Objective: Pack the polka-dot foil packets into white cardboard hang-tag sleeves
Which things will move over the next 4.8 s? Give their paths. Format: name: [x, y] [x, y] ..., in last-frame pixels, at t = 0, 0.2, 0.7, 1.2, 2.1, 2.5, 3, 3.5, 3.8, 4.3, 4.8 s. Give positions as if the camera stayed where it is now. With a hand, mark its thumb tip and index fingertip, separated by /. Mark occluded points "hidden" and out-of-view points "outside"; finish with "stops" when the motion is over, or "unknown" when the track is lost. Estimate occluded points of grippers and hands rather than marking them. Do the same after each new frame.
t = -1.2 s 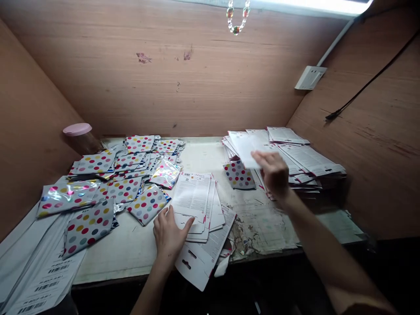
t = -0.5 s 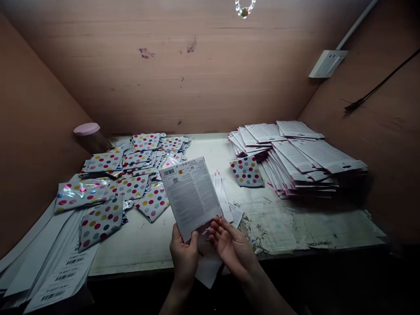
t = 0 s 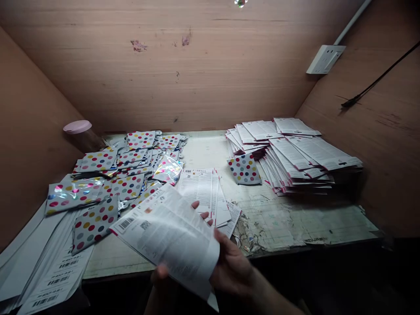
white cardboard hang-tag sleeve: [169, 238] [160, 233] [172, 223] [173, 216] [174, 221] [173, 219] [187, 225] [212, 231] [204, 216] [205, 223] [206, 223]
polka-dot foil packet: [245, 169] [245, 169] [239, 183] [222, 251] [218, 249] [214, 247] [218, 271] hidden hidden hidden hidden
right hand: [219, 227]/[203, 240] [231, 187]/[237, 178] [249, 190]/[238, 174] [243, 253]/[218, 231] [232, 263]/[212, 244] [225, 260]/[207, 242] [219, 273]/[204, 251] [206, 262]/[203, 247] [235, 241]/[229, 236] [225, 233]/[223, 235] [223, 240]/[223, 244]

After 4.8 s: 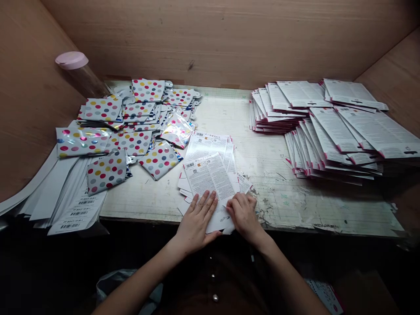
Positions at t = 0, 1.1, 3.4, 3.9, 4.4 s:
white cardboard hang-tag sleeve: [211, 190] [212, 186] [314, 83] [310, 89] [315, 84]
left hand: [222, 234]/[219, 200] [204, 210]/[193, 214] unknown
right hand: [228, 208]/[227, 212] [223, 214]/[220, 206] [313, 92]/[322, 86] [320, 100]/[325, 95] [329, 87]/[337, 76]

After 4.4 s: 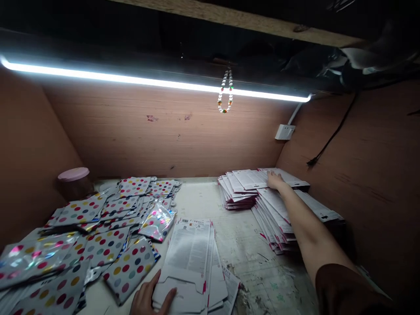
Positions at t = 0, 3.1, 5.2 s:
white cardboard hang-tag sleeve: [186, 262] outside [199, 296]
polka-dot foil packet: [157, 221] [250, 249] hidden
left hand: [172, 285]/[162, 272] outside/[157, 273] [188, 288]/[195, 285]
right hand: [262, 177]/[264, 171] [250, 262]/[245, 245] outside

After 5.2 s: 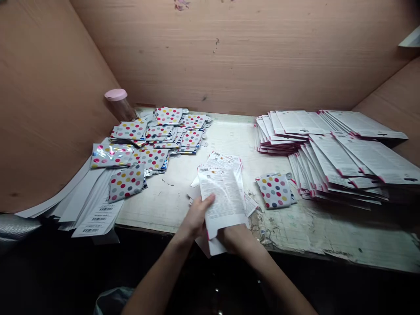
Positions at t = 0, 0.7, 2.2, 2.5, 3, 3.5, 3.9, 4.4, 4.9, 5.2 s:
white cardboard hang-tag sleeve: [221, 203] [220, 196] [219, 197] [217, 195] [217, 193] [310, 141] [323, 120] stops
white cardboard hang-tag sleeve: hidden hidden hidden hidden hidden [212, 183] [212, 183] [213, 178] [208, 170] [197, 171]
left hand: [215, 195]/[220, 196] [211, 186]/[208, 180] [230, 240]/[226, 205] [221, 228]/[222, 226] [210, 214]/[200, 220] [199, 206]/[200, 203] [207, 198]/[193, 184] [204, 188]/[199, 185] [197, 198]/[193, 198] [196, 200]/[194, 196]
right hand: [216, 234]/[209, 216] [234, 241]/[224, 228] [243, 251]/[243, 255] [234, 229]/[228, 225] [227, 221]/[225, 213] [317, 159]/[307, 147] [285, 151]/[286, 142] [227, 205]/[220, 202] [221, 197]/[217, 194] [220, 197]/[217, 192]

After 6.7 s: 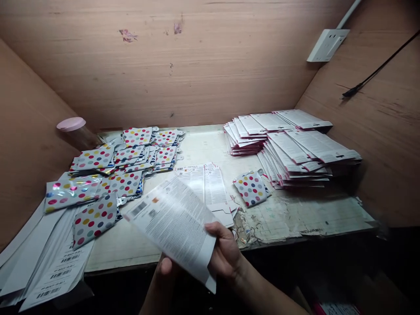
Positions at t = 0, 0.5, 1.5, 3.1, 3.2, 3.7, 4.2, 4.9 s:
white cardboard hang-tag sleeve: [176, 226] [171, 223] [160, 218] [196, 228] [191, 225] [201, 220] stops
polka-dot foil packet: [251, 188] [251, 188] [209, 233] hidden hidden hidden hidden hidden
right hand: [209, 225]/[197, 216] [241, 238]/[228, 232] [218, 240]/[206, 222] [214, 278]/[202, 259] [228, 276]/[211, 265] [222, 218]/[219, 220] [220, 223]/[218, 225] [218, 223]/[220, 226]

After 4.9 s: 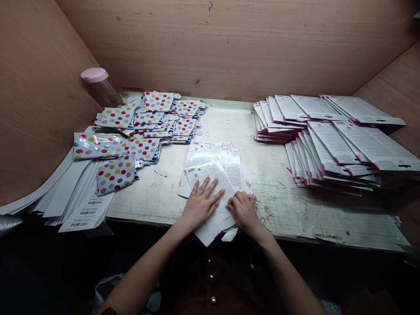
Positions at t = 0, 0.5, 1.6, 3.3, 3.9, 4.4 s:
polka-dot foil packet: [116, 174] [116, 174] [116, 174] [116, 174] [109, 174] [148, 152]
left hand: [217, 203]/[225, 190] [218, 203]/[225, 190] [211, 219]/[212, 216] [91, 201]/[66, 202] [98, 183]/[91, 180] [137, 148]/[128, 147]
right hand: [229, 203]/[230, 207] [228, 200]/[229, 203] [229, 218]/[225, 216] [225, 187]/[221, 175] [213, 189]/[209, 180] [157, 150]/[162, 152]

